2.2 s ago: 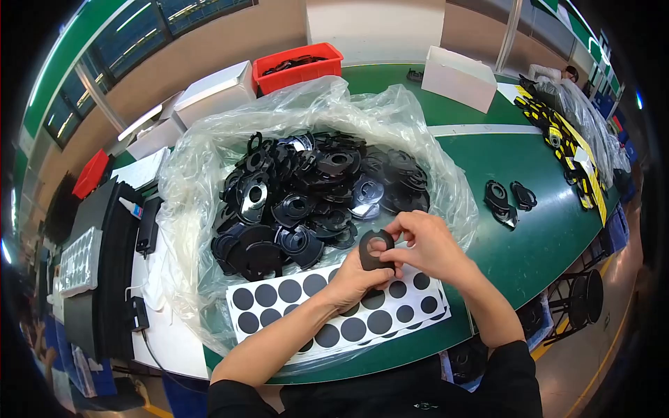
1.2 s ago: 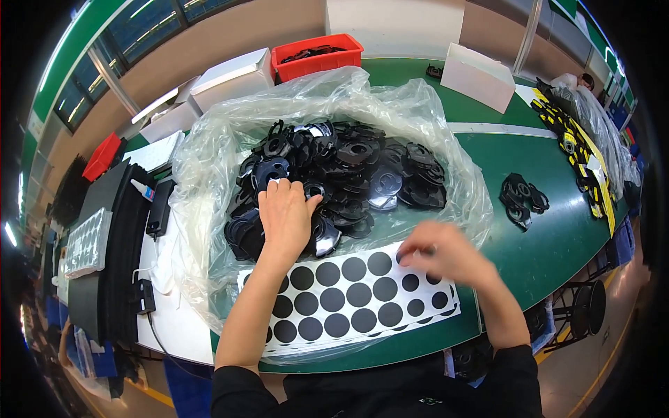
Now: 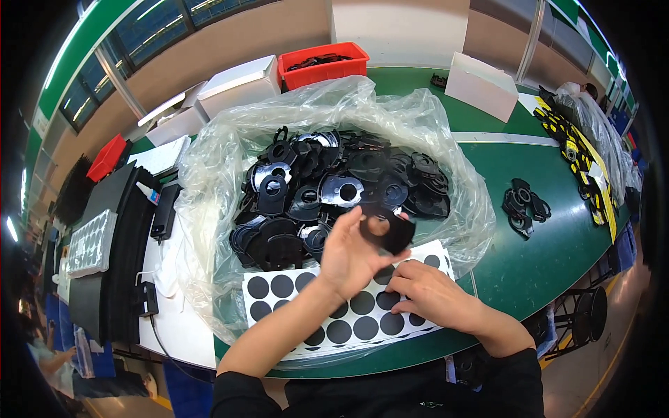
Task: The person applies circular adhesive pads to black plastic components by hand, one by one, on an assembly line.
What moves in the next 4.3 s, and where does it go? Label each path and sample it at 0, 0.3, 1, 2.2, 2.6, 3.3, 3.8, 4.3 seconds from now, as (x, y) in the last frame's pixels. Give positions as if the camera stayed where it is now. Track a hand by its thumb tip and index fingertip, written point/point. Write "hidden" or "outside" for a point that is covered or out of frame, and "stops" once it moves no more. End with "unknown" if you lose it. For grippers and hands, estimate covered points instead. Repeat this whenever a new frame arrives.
black plastic plate with round hole: (387, 230) (389, 239) (392, 250) (391, 250) (397, 250) (473, 196) (496, 182) (496, 182)
black plastic plate with round hole: (341, 191) (341, 191) (341, 191) (341, 191) (341, 191) (341, 191) (359, 216) (378, 241)
black adhesive ring pad: (388, 299) (391, 302) (391, 240) (388, 240) (395, 244) (475, 186) hidden hidden
left hand: (356, 208)/(375, 227) (359, 221)/(384, 239) (365, 225)/(406, 241) (392, 245)/(398, 241) (408, 263)/(408, 242) (389, 232)/(386, 204) (342, 207)/(344, 172) (350, 221)/(386, 216)
right hand: (397, 310)/(394, 289) (410, 328)/(410, 314) (404, 235)/(402, 238) (407, 234)/(409, 218) (403, 232)/(405, 230) (486, 179)/(481, 179) (392, 288)/(395, 270) (398, 291)/(400, 268)

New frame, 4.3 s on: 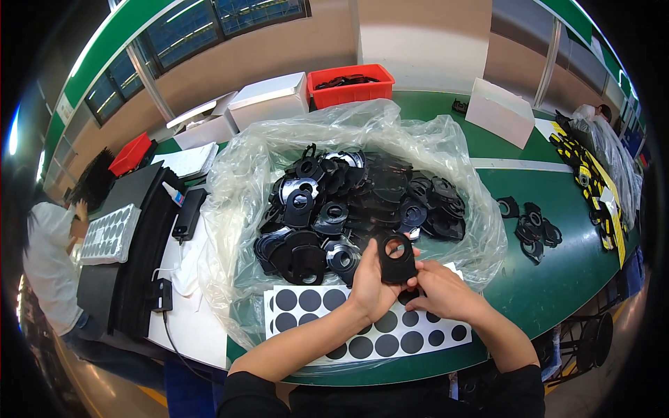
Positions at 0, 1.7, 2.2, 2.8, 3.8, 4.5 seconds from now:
black plastic plate with round hole: (396, 259) (399, 264) (400, 265) (403, 264) (412, 268) (521, 199)
black adhesive ring pad: (408, 297) (402, 253) (399, 254) (403, 257) (413, 263) (527, 193)
left hand: (372, 238)/(405, 236) (377, 240)/(408, 252) (401, 257)/(406, 253) (406, 260)/(412, 252) (425, 290)/(424, 255) (369, 268)/(369, 245)
right hand: (411, 308)/(415, 286) (415, 253)/(425, 247) (413, 256)/(425, 252) (421, 251)/(421, 240) (425, 266)/(433, 262) (538, 197)/(539, 193)

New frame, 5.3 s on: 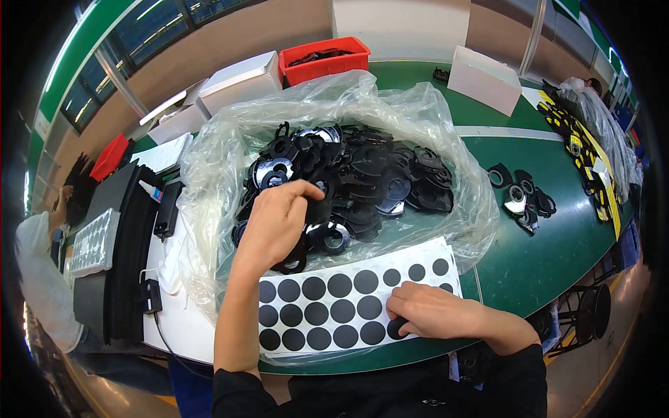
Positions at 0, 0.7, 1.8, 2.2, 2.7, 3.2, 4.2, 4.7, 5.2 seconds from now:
black plastic plate with round hole: (317, 205) (392, 243) (393, 249) (393, 250) (394, 250) (394, 249) (394, 251) (393, 249) (399, 253)
white sheet of black circular pads: (355, 306) (360, 290) stops
black adhesive ring pad: (398, 328) hidden (393, 240) (393, 241) (393, 240) (393, 240) (391, 243) (391, 242) (398, 246)
left hand: (307, 198)/(316, 197) (368, 228)/(392, 239) (365, 229)/(410, 239) (366, 229)/(409, 241) (364, 229)/(409, 240) (364, 229)/(408, 240) (391, 247)/(401, 244) (392, 245)/(404, 241) (400, 250)/(412, 247)
right hand: (402, 332)/(400, 317) (432, 330)/(432, 322) (406, 237)/(406, 238) (404, 238)/(405, 239) (407, 236)/(407, 236) (405, 237)/(403, 239) (405, 239)/(409, 215) (406, 239)/(411, 215) (413, 234)/(410, 231)

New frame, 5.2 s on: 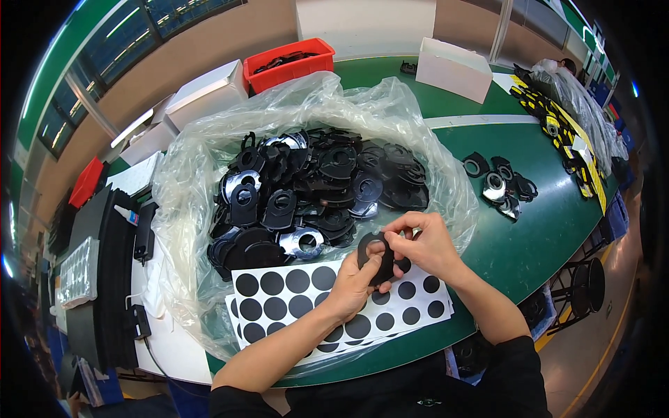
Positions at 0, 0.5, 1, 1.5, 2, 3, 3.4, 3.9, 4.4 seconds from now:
black plastic plate with round hole: (375, 257) (381, 256) (377, 256) (480, 156) (474, 165) stops
black plastic plate with round hole: hidden hidden hidden hidden (307, 225) (362, 248) (367, 255) (362, 251) (361, 251)
white sheet of black circular pads: (341, 298) (341, 298) (341, 298) (341, 298) (344, 302) (340, 312) stops
black adhesive ring pad: (374, 249) (382, 249) (378, 251) (488, 150) hidden hidden hidden hidden hidden
black adhesive ring pad: hidden hidden hidden (354, 302) (358, 300) (377, 231) (384, 213) (363, 238) (361, 240)
left hand: (378, 253)/(390, 248) (398, 274)/(398, 260) (399, 280)/(396, 256) (320, 259)/(317, 237) (331, 229)/(325, 228) (330, 225)/(373, 231) (352, 232)/(373, 239) (332, 228)/(374, 238) (334, 228)/(372, 238)
right hand: (389, 235)/(386, 232) (379, 247)/(402, 238) (390, 242)/(399, 239) (500, 155)/(498, 153) (370, 307)/(363, 285) (388, 238)/(393, 228) (399, 214)/(411, 207) (382, 232)/(394, 224) (377, 237)/(391, 228)

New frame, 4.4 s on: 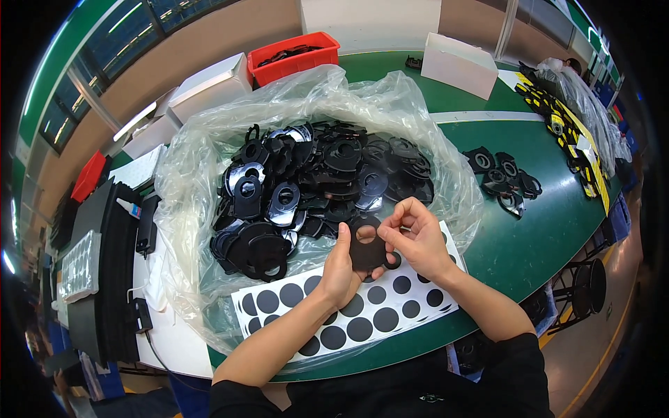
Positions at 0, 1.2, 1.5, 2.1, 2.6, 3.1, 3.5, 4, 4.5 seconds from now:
black plastic plate with round hole: (367, 245) (361, 245) (372, 249) (378, 246) (478, 137) (496, 185) stops
black plastic plate with round hole: hidden hidden hidden hidden hidden hidden (353, 232) (354, 238) (362, 244)
white sheet of black circular pads: (344, 305) (344, 305) (344, 305) (344, 305) (344, 305) (352, 301) stops
black adhesive ring pad: (366, 233) (359, 235) (371, 240) (379, 240) (481, 145) hidden hidden hidden hidden
black adhesive ring pad: hidden hidden hidden hidden (369, 272) (372, 270) (379, 271) (371, 253) (362, 233)
left hand: (339, 221)/(377, 232) (362, 236)/(366, 227) (376, 242)/(378, 228) (398, 267)/(382, 224) (317, 259)/(330, 226) (284, 231)/(280, 222) (327, 215)/(357, 212) (322, 222)/(360, 215) (330, 222)/(373, 229)
right hand: (382, 230)/(396, 222) (390, 228)/(386, 213) (387, 226)/(381, 221) (388, 241)/(402, 232) (477, 167)/(471, 162) (374, 283)/(375, 260) (380, 285)/(380, 258) (372, 308)/(368, 292) (379, 230)/(388, 212)

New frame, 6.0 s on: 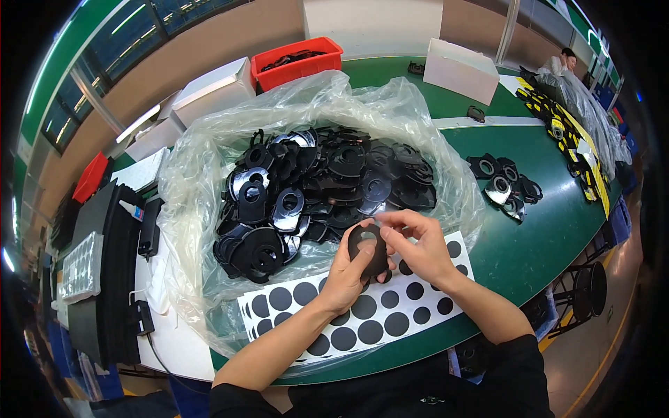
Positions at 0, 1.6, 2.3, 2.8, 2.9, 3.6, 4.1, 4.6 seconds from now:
black plastic plate with round hole: hidden hidden hidden (261, 203) (299, 212) (372, 247) stops
white sheet of black circular pads: (362, 305) (362, 305) (362, 306) (357, 290) stops
black adhesive ring pad: (396, 324) (396, 324) (396, 324) (387, 313) (388, 312) (379, 274) (371, 241) (369, 241)
left hand: (371, 245)/(371, 222) (394, 270)/(398, 248) (258, 253)/(279, 235) (258, 232)/(257, 212) (293, 223)/(287, 208) (339, 229)/(383, 229) (343, 232)/(384, 236) (342, 232)/(383, 238)
right hand: (385, 234)/(378, 217) (475, 124)/(483, 122) (400, 321)/(388, 300) (393, 309)/(390, 297) (396, 311)/(393, 300) (404, 278)/(406, 267) (386, 235)/(393, 227) (383, 240)/(394, 230)

